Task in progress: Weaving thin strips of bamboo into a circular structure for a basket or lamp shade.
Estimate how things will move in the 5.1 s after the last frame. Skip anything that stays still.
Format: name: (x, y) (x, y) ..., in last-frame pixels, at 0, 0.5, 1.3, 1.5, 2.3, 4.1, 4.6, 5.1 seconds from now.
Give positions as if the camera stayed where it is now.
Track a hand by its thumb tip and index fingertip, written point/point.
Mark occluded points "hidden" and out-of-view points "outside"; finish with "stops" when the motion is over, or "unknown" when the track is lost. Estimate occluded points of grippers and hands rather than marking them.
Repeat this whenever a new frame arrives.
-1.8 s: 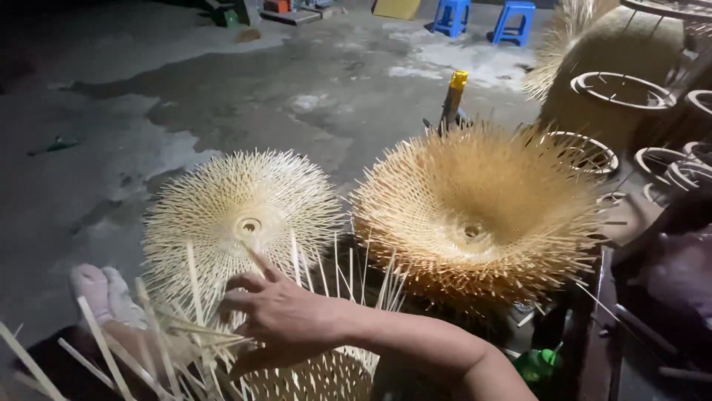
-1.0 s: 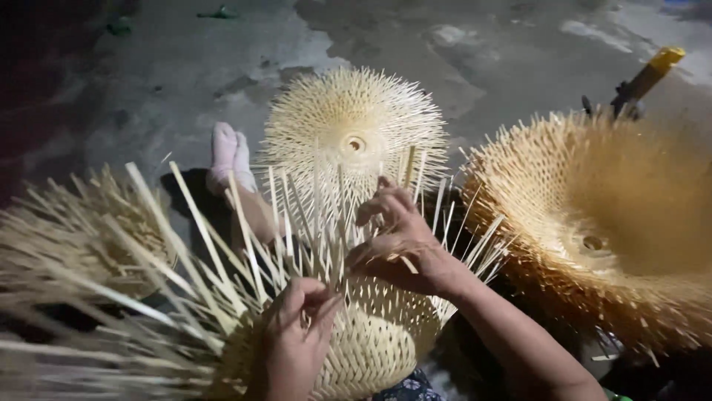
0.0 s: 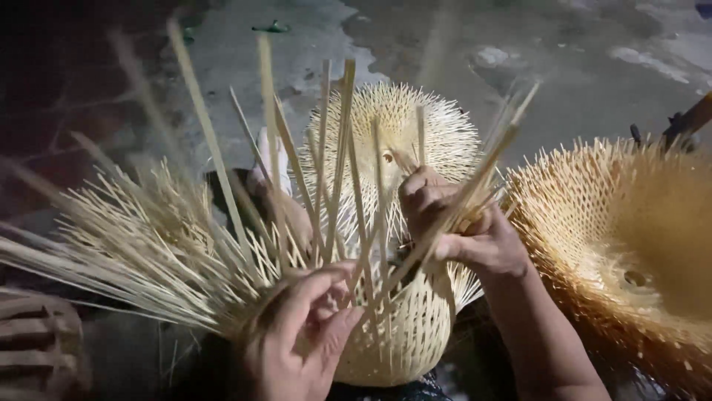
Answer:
partly woven bamboo basket with long loose strips: (362, 312) (361, 308) (361, 312) (367, 315) (352, 309) (398, 295) (397, 300) (387, 309)
left hand: (352, 301)/(339, 273) (366, 304)/(344, 274) (379, 290)/(377, 281) (383, 287)/(383, 288) (377, 283)/(362, 279) unknown
right hand: (428, 250)/(419, 244) (396, 252)/(387, 237) (417, 255)/(405, 222) (428, 267)/(416, 224) (392, 276)/(388, 259) (366, 255)/(365, 233) (374, 261)/(386, 266) (378, 268)/(371, 247)

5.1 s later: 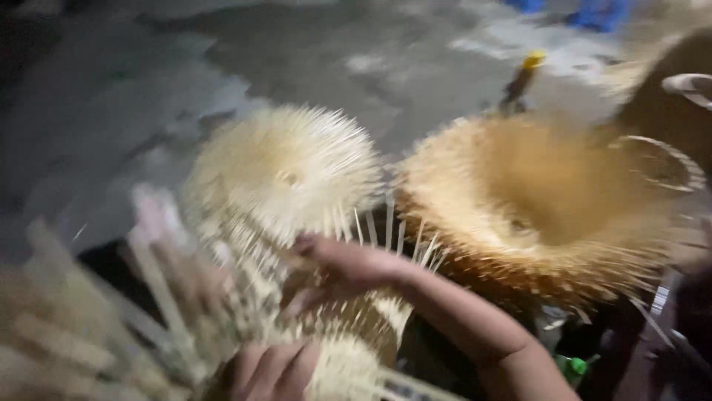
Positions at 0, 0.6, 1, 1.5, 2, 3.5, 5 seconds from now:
partly woven bamboo basket with long loose strips: (311, 345) (279, 363) (287, 360) (287, 368) (290, 362) (276, 368) (287, 370)
left hand: (301, 378)/(314, 345) (292, 335)/(274, 329) (299, 344)/(300, 339) (307, 343)/(304, 336) (302, 338)/(290, 338) (282, 347)/(265, 336) (291, 346)/(293, 346)
right hand: (290, 307)/(283, 285) (315, 265)/(308, 231) (294, 288)/(292, 273) (305, 311)/(291, 262) (322, 265)/(304, 254) (306, 286)/(290, 261) (284, 302)/(273, 278)

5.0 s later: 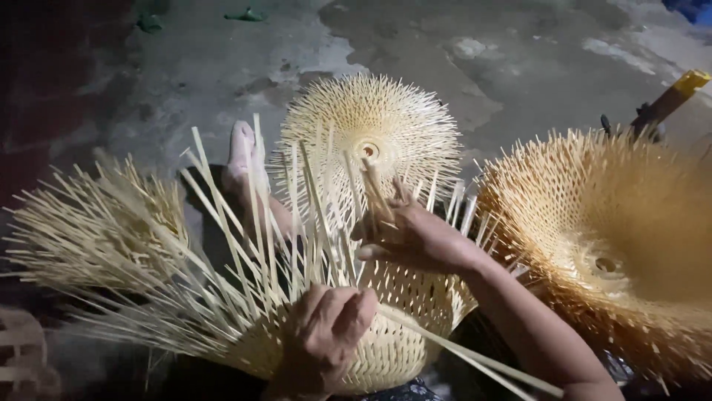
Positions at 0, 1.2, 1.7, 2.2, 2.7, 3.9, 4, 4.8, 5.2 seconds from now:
left hand: (360, 297)/(362, 298) (323, 293)/(328, 273) (330, 280)/(323, 264) (353, 299)/(345, 272) (363, 295)/(363, 298) (375, 300)/(366, 295) (376, 302)/(371, 299) (379, 301)/(374, 295) (380, 301)/(388, 296)
right hand: (362, 256)/(355, 232) (389, 241)/(389, 205) (405, 228)/(403, 187) (388, 249)/(389, 200) (376, 256)/(361, 232) (378, 271)/(362, 233) (369, 276)/(351, 232) (379, 245)/(377, 205) (370, 255)/(374, 226)

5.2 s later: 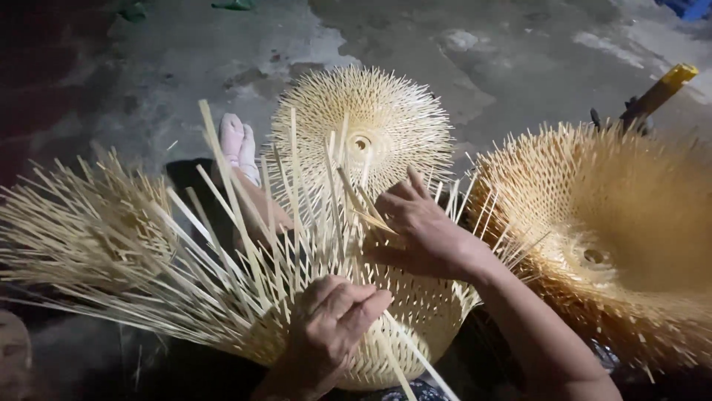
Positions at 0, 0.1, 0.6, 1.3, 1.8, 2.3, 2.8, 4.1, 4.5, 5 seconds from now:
left hand: (376, 299)/(384, 295) (374, 299)/(382, 292) (358, 294)/(353, 286) (352, 299)/(337, 271) (357, 287)/(344, 272) (364, 295)/(375, 293) (372, 297)/(370, 288) (368, 300)/(374, 293) (368, 288)/(356, 278) (343, 288)/(338, 283)
right hand: (364, 254)/(368, 224) (360, 256)/(360, 214) (363, 257)/(361, 227) (432, 252)/(414, 223) (391, 246)/(394, 221) (373, 249)/(367, 228) (376, 263)/(378, 254) (357, 267)/(380, 237) (381, 261)/(381, 247) (390, 235)/(379, 224)

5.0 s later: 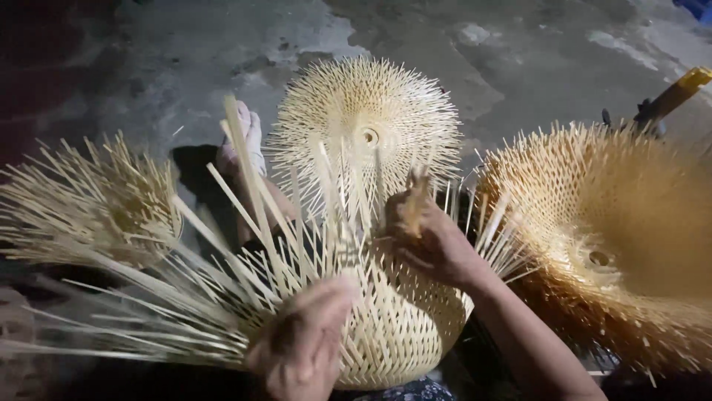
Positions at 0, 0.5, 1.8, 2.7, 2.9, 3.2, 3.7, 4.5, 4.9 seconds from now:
partly woven bamboo basket with long loose strips: (356, 312) (349, 309) (351, 312) (342, 306) stops
left hand: (349, 289)/(344, 284) (349, 282)/(334, 251) (347, 299)/(340, 285) (360, 292)/(359, 279) (368, 290)/(365, 285) (356, 280)/(352, 279) (360, 283)/(353, 279) stops
right hand: (397, 236)/(386, 224) (391, 244)/(396, 240) (384, 253)/(388, 245) (372, 238)/(371, 225) (357, 255)/(355, 230) (381, 257)/(379, 250) (369, 234)/(374, 215) (376, 257)/(372, 234) (368, 241)/(361, 230)

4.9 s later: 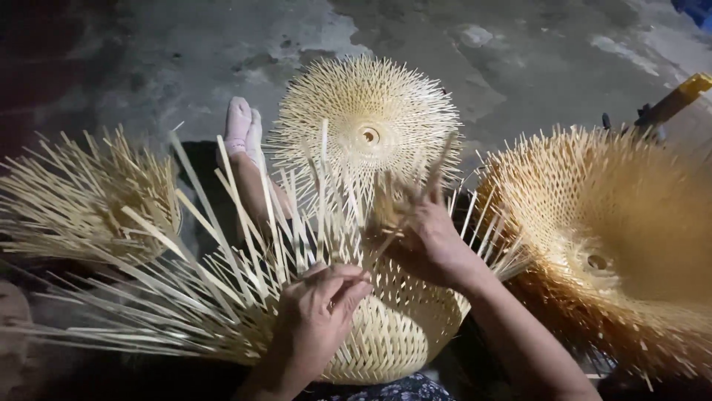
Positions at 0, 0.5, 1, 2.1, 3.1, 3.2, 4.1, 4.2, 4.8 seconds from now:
left hand: (367, 288)/(357, 282) (313, 304)/(293, 267) (328, 282)/(307, 271) (360, 285)/(360, 288) (351, 285)/(350, 278) (350, 284)/(346, 272) (355, 284)/(351, 260) (356, 283)/(351, 272) (370, 290)/(369, 287)
right hand: (372, 245)/(366, 234) (452, 250)/(446, 247) (388, 236)/(392, 237) (365, 239)/(359, 216) (371, 234)/(377, 214) (371, 235)/(377, 219) (368, 242)/(369, 228) (371, 243)/(366, 225) (392, 226)/(381, 183)

